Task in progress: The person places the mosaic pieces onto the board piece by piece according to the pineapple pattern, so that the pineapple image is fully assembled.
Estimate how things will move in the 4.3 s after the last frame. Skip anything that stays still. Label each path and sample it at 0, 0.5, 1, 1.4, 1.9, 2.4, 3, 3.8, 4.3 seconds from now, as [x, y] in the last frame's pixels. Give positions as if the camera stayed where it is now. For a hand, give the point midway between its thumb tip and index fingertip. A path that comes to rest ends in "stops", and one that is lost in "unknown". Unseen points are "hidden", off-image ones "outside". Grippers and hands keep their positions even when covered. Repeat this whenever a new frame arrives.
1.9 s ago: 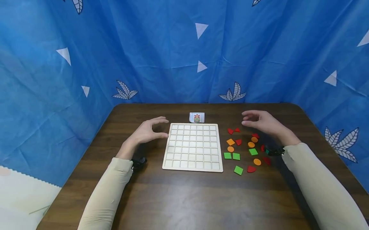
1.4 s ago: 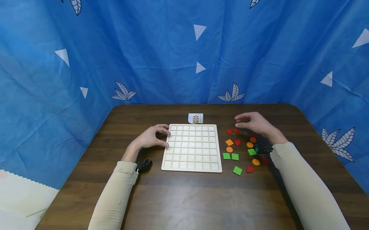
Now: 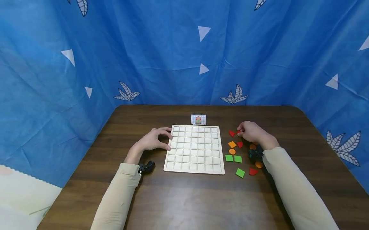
red triangle piece: [239, 132] [225, 124] [204, 123] [195, 131] [194, 134] stops
right hand: [239, 134] [225, 126] [202, 126] [194, 132] [194, 134] [194, 135] [205, 131] [231, 133] [231, 136]

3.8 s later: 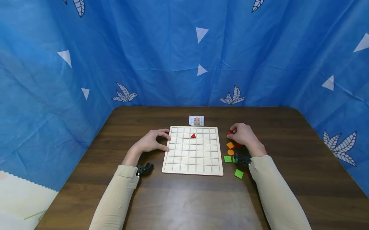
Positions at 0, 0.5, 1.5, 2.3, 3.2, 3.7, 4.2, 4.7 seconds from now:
red quarter-circle piece: [231, 134] [230, 134] [217, 129] [188, 134] [186, 139] stops
right hand: [229, 134] [230, 137] [216, 131] [186, 135] [183, 142] [183, 141] [186, 142] [204, 144]

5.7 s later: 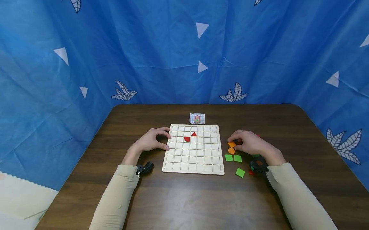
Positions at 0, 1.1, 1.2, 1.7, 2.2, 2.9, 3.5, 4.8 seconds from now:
orange square piece: [232, 144] [231, 142] [230, 141] [221, 134] [197, 134] [194, 138] stops
right hand: [232, 146] [232, 143] [232, 142] [221, 135] [198, 135] [194, 139] [193, 140] [226, 156]

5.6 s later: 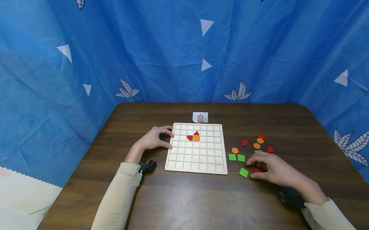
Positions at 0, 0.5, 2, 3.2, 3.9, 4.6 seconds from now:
red quarter-circle piece: [257, 171] [257, 171] [253, 171] [253, 170] [250, 175] [242, 171]
green square piece: [244, 172] [244, 172] [244, 172] [244, 172] [242, 172] [231, 162]

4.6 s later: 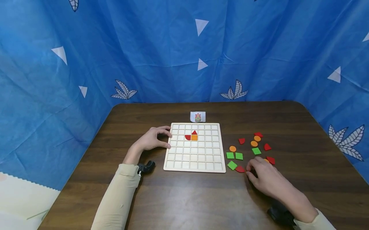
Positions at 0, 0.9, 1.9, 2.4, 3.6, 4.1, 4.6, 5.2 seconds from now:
red quarter-circle piece: [240, 169] [232, 171] [231, 172] [230, 173] [228, 176] stops
right hand: [248, 176] [229, 174] [229, 176] [230, 178] [228, 180] [228, 180] [230, 183] [230, 184]

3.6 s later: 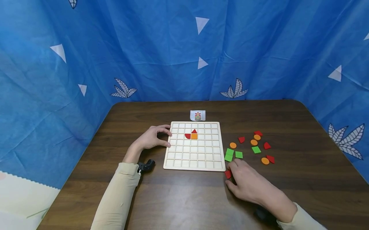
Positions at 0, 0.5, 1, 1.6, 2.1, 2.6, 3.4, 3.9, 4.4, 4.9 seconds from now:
red quarter-circle piece: [228, 174] [229, 174] [231, 176] [230, 176] [229, 177] [224, 156] [203, 134] stops
right hand: [228, 179] [228, 178] [229, 181] [230, 183] [229, 182] [224, 160] [203, 135] [201, 138] stops

